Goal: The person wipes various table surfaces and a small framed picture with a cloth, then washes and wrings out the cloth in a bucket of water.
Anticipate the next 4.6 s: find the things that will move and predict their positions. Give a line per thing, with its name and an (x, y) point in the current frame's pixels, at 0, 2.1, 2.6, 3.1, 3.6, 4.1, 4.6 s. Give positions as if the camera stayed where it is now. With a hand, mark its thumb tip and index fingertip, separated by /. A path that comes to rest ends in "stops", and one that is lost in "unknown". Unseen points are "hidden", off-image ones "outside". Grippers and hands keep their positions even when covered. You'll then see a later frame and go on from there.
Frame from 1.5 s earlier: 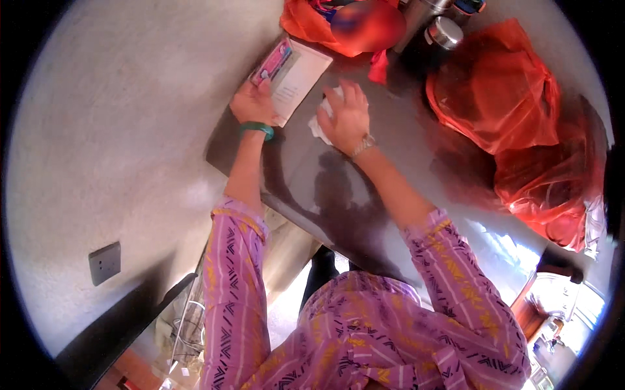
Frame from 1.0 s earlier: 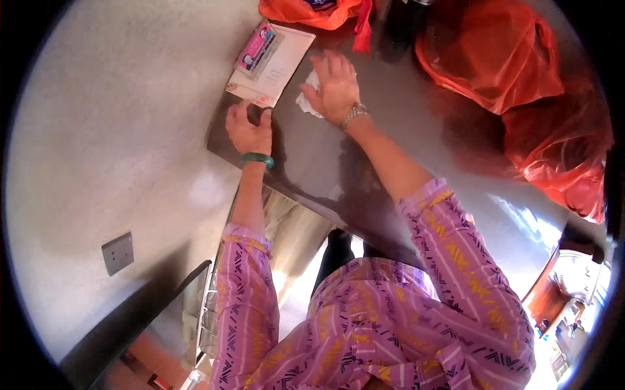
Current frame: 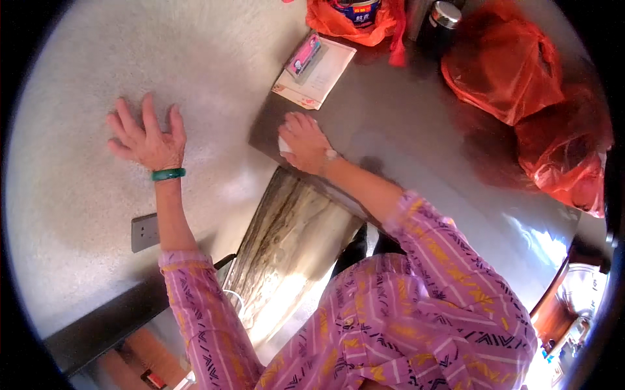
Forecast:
white cloth: (286, 144) (386, 131) (369, 104) (330, 152) (364, 74) (357, 106) (380, 104)
right hand: (285, 155)/(283, 130) (384, 138)/(395, 115) (367, 111)/(377, 88) (331, 157)/(333, 127) (358, 83)/(370, 58) (355, 115)/(360, 86) (379, 114)/(385, 87)

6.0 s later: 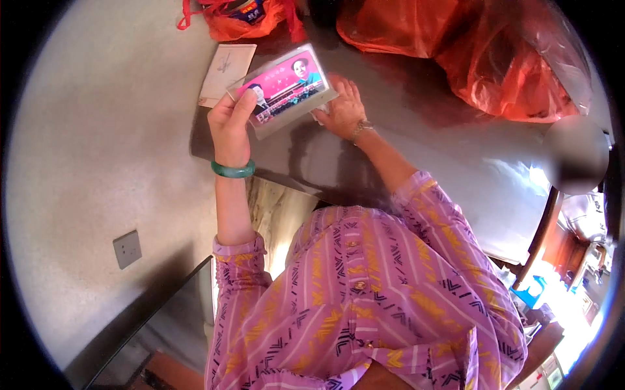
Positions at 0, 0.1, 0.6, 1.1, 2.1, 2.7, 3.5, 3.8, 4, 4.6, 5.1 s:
white cloth: (322, 113) (325, 114) (370, 111) (363, 59) (349, 72) (402, 84) (394, 111) (386, 137) (378, 152) (363, 181) (368, 143)
small pink picture in clear frame: (283, 90) (289, 92) (297, 77) (315, 69) (322, 53) (343, 71) (333, 81) (340, 96) (343, 108) (346, 127) (347, 90)
left hand: (248, 92)/(256, 86) (252, 93)/(262, 88) (271, 91)/(274, 87) (297, 95)/(297, 88) (296, 83)/(298, 75) (287, 73)/(304, 68) (289, 62)/(302, 66) (305, 68)/(315, 77) (316, 73)/(322, 85) (337, 88)/(352, 94) (355, 91)/(345, 64)
right hand: (318, 111)/(322, 85) (320, 113)/(324, 87) (362, 109)/(375, 88) (351, 59)/(383, 25) (335, 75)/(382, 36) (411, 51)/(386, 37) (386, 77)/(366, 64) (366, 105)/(349, 103) (363, 128)/(340, 116) (355, 152)/(332, 149) (354, 115)/(353, 120)

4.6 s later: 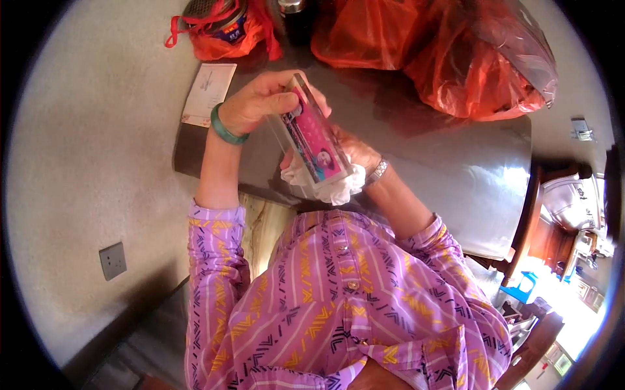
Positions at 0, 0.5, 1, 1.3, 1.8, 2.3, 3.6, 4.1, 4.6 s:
white cloth: (330, 183) (337, 151) (356, 120) (308, 112) (308, 110) (350, 70) (366, 82) stops
small pink picture in clear frame: (311, 134) (314, 101) (293, 111) (287, 114) (281, 98) (298, 100) (291, 95) stops
left hand: (300, 98)/(316, 104) (318, 101)/(312, 78) (282, 93)/(293, 80) (284, 94)/(291, 79) (274, 88)/(280, 72) (278, 70)/(311, 69) (267, 51)/(319, 67) (266, 51)/(316, 67) (271, 57)/(319, 74)
right hand: (321, 156)/(300, 156) (322, 125)/(322, 130) (347, 95)/(344, 91) (312, 125)/(319, 82) (311, 126)/(312, 86) (351, 72)/(361, 40) (368, 85)/(373, 48) (364, 85)/(371, 50) (364, 90)/(371, 53)

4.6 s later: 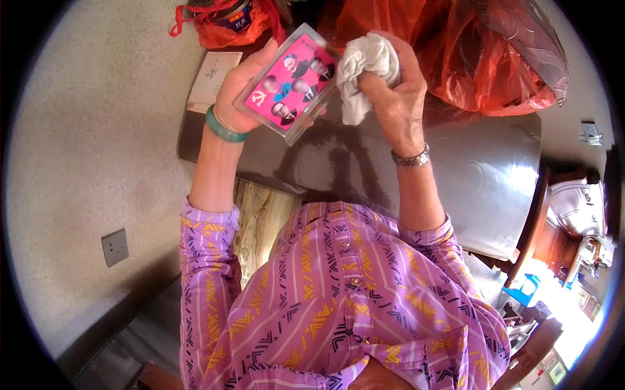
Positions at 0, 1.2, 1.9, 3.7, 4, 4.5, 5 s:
white cloth: (366, 71) (327, 29) (315, 51) (362, 137) stops
small pink picture in clear frame: (291, 84) (298, 87) (295, 93) (296, 63) (306, 48) (324, 41) outside
left hand: (271, 41)/(320, 58) (279, 42)/(309, 39) (278, 46)/(309, 39) (266, 42)/(290, 27) (254, 41)/(276, 21) (275, 40)/(283, 31) (240, 10)/(249, 6)
right hand: (366, 75)/(373, 38) (328, 49)/(340, 9) (318, 71)/(328, 29) (332, 95)/(325, 109) (350, 82)/(335, 102) (389, 58)/(375, 93) outside/(366, 33)

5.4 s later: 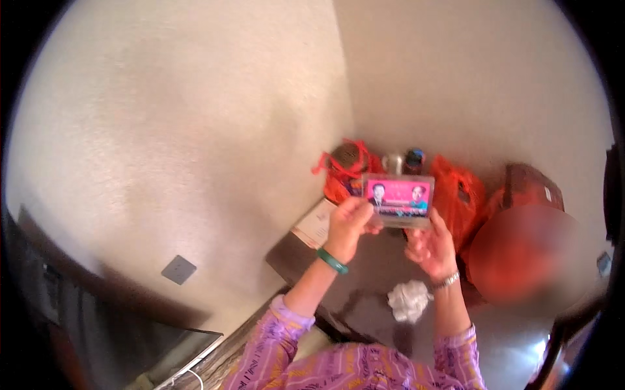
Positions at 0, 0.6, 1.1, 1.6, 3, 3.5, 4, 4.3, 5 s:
white cloth: (409, 301) (404, 298) (399, 294) (402, 290) (405, 285) (404, 285) (401, 287) (400, 285) (399, 291)
small pink picture in clear frame: (397, 200) (156, 91) (119, 113) (126, 111) (127, 112) (128, 112) (206, 130) (250, 135) (260, 159)
left hand: (368, 204)/(371, 205) (138, 113)/(143, 114) (105, 134)/(110, 134) (111, 131)/(115, 130) (113, 130)/(116, 128) (113, 132)/(118, 129) (177, 150)/(184, 146) (212, 151)/(220, 146) (233, 179)/(240, 178)
right hand: (438, 211)/(421, 234) (403, 290)/(412, 278) (395, 301)/(404, 278) (400, 295)/(412, 275) (397, 294)/(412, 273) (396, 294)/(410, 274) (393, 295)/(408, 276) (392, 295)/(406, 276) (390, 302)/(403, 282)

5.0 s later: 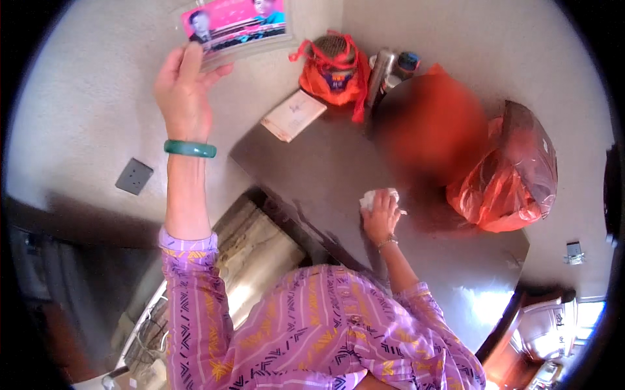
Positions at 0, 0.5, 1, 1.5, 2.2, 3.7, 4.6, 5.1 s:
white cloth: (375, 202) (353, 162) (302, 164) (288, 135) (336, 137) stops
small pink picture in clear frame: (235, 23) (262, 143) (256, 142) (243, 158) (278, 107) (281, 101) stops
left hand: (196, 48)/(206, 47) (241, 162)/(246, 165) (241, 164)/(243, 164) (228, 186)/(230, 185) (268, 123)/(267, 122) (272, 116)/(270, 115) (297, 136)/(293, 131) (298, 143)/(291, 133)
right hand: (365, 212)/(381, 192) (346, 175)/(353, 154) (303, 180)/(298, 159) (282, 132)/(277, 116) (334, 150)/(337, 131) (331, 150)/(335, 131) unknown

